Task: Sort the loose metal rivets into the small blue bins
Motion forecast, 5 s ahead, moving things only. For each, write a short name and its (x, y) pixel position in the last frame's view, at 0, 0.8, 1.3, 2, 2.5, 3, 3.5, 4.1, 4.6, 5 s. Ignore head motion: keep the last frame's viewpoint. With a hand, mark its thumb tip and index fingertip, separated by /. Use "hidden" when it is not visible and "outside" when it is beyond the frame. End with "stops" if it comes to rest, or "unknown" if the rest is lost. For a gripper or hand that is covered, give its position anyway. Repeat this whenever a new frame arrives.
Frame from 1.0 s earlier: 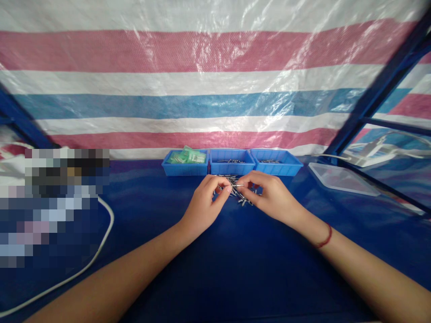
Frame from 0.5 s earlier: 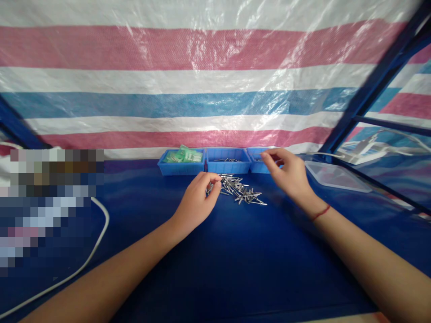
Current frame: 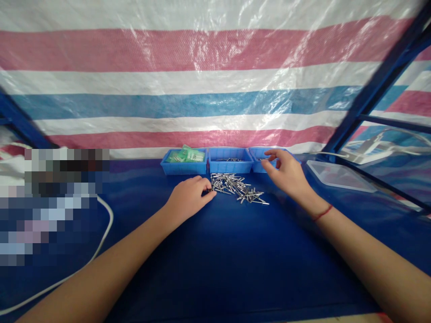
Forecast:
silver blind rivet: hidden (228, 187) (228, 185) (274, 147) hidden hidden hidden hidden hidden hidden
silver blind rivet: hidden hidden hidden hidden hidden (230, 187) (230, 184) (259, 153) hidden hidden
left hand: (213, 190)/(209, 191) (226, 190)/(224, 188) (225, 187)/(225, 188) (227, 193)/(232, 191) (237, 207)/(243, 204) (226, 189)/(232, 186) (229, 189)/(232, 186) (228, 190)/(231, 180) (239, 209)/(244, 207) (229, 199)/(229, 201)
right hand: (263, 161)/(263, 154) (233, 189)/(225, 190) (230, 190)/(225, 191) (274, 151)/(273, 151) (260, 162)/(258, 156) (244, 182)/(240, 179) (233, 185)/(231, 185) (257, 161)/(258, 166) (267, 158)/(264, 162) (244, 177)/(240, 180)

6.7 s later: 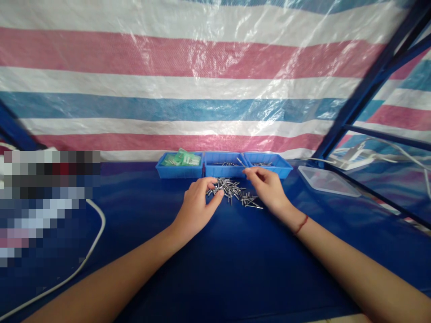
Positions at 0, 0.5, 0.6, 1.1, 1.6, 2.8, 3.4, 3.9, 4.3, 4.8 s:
silver blind rivet: hidden hidden hidden (226, 199) (226, 194) (226, 186) (269, 152) hidden hidden hidden
silver blind rivet: hidden hidden hidden hidden hidden (221, 201) (221, 201) (224, 198) (223, 190) (223, 192)
left hand: (220, 192)/(217, 183) (217, 195)/(220, 188) (219, 197)/(223, 190) (225, 202)/(227, 204) (221, 196)/(227, 193) (217, 188)/(219, 187) (222, 200)/(222, 198) (221, 197)/(221, 199) (221, 194)/(223, 189) (222, 192)/(223, 190)
right hand: (246, 170)/(244, 176) (269, 159)/(268, 172) (268, 160)/(265, 170) (244, 176)/(239, 180) (228, 197)/(225, 199) (228, 188)/(226, 187) (269, 157)/(266, 152) (254, 169)/(250, 169) (227, 195)/(222, 197) (223, 197)/(220, 201)

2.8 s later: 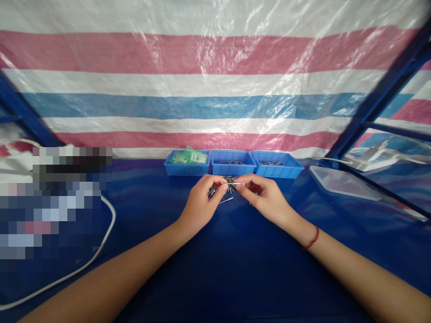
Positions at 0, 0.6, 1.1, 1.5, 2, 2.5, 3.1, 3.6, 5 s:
silver blind rivet: (233, 184) (279, 150) hidden hidden hidden hidden hidden hidden hidden
silver blind rivet: (226, 200) (226, 200) (231, 196) (230, 188) (230, 190) (234, 185) (277, 153) hidden hidden
silver blind rivet: hidden hidden hidden hidden hidden hidden hidden (220, 193) (275, 159)
left hand: (224, 186)/(227, 185) (229, 198)/(229, 196) (228, 195)/(228, 197) (229, 192)/(230, 188) (229, 190)/(230, 188) (226, 188)/(228, 186) (223, 200)/(218, 194) (219, 193)/(217, 195) (232, 205)/(236, 203)
right hand: (236, 186)/(234, 185) (279, 155)/(276, 151) (263, 167)/(259, 167) (234, 193)/(229, 196) (231, 195)/(227, 199) (236, 187)/(235, 187) (280, 155)/(278, 151) (254, 173)/(251, 171) (275, 157)/(273, 167)

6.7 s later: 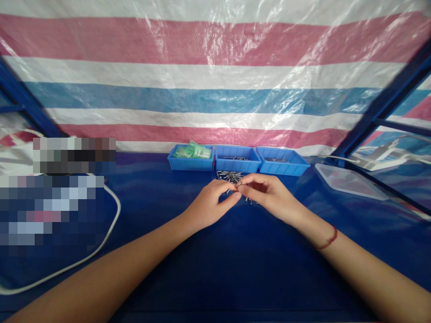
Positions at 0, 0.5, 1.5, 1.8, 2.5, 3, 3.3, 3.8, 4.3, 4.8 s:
silver blind rivet: hidden hidden hidden (243, 195) (238, 184) (236, 183) (238, 184) hidden hidden hidden
left hand: (239, 195)/(239, 196) (235, 188)/(235, 187) (246, 209)/(249, 204) (237, 199)/(238, 202) (235, 188)/(240, 184) (235, 187)/(236, 186) (236, 187)/(236, 185) (251, 213)/(256, 210) (240, 203)/(239, 207) (231, 198)/(236, 196)
right hand: (237, 189)/(237, 190) (239, 189)/(237, 192) (255, 168)/(258, 182) (248, 179)/(260, 192) (241, 186)/(239, 187) (244, 184)/(243, 185) (241, 188)/(238, 190) (279, 159)/(275, 160) (265, 166)/(260, 168) (242, 200)/(238, 203)

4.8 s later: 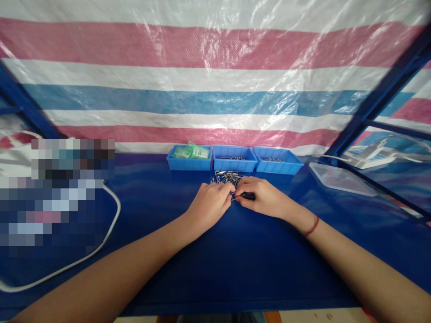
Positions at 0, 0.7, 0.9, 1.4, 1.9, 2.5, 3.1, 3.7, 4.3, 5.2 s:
silver blind rivet: (234, 195) (234, 181) (234, 181) (234, 178) (238, 163) hidden hidden hidden hidden hidden
silver blind rivet: hidden hidden hidden hidden hidden hidden hidden (218, 190) (227, 181) (231, 185)
left hand: (229, 196)/(233, 194) (238, 189)/(240, 192) (239, 189)/(241, 193) (230, 183)/(231, 182) (231, 181)/(227, 173) (266, 209)/(271, 202) (218, 191)/(215, 190) (218, 191)/(217, 192) (224, 184)/(224, 184) (231, 191)/(231, 192)
right hand: (240, 198)/(236, 201) (236, 181)/(235, 183) (236, 181)/(235, 182) (237, 180)/(237, 180) (240, 174)/(239, 179) (278, 154)/(271, 159) (243, 177)/(239, 183) (236, 186)/(231, 190) stops

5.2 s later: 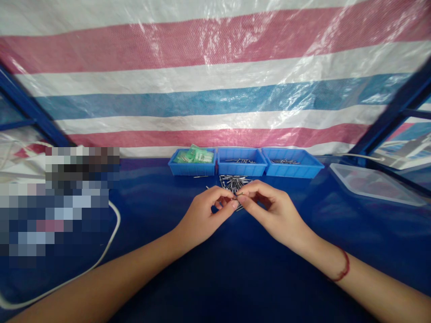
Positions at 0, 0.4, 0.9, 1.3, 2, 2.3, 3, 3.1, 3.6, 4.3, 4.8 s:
silver blind rivet: hidden hidden hidden (241, 204) (237, 202) (234, 193) (235, 196) (235, 197) (238, 183) hidden hidden
silver blind rivet: hidden hidden hidden (246, 206) (244, 230) (228, 234) (241, 234) (246, 230) (247, 215) stops
left hand: (235, 203)/(236, 203) (231, 198)/(230, 198) (239, 208)/(242, 210) (235, 205)/(235, 205) (230, 201)/(230, 203) (228, 194)/(230, 197) (235, 201)/(234, 200) (233, 200)/(233, 200) (235, 203)/(234, 188) (236, 208)/(241, 210) (232, 206)/(234, 203)
right hand: (239, 198)/(238, 199) (239, 198)/(237, 200) (281, 157)/(278, 165) (263, 167)/(258, 178) (248, 187)/(245, 194) (239, 197)/(237, 194) (240, 198)/(237, 199) (241, 198)/(238, 200) (244, 190)/(240, 196) (279, 158)/(273, 168) (252, 179)/(252, 192)

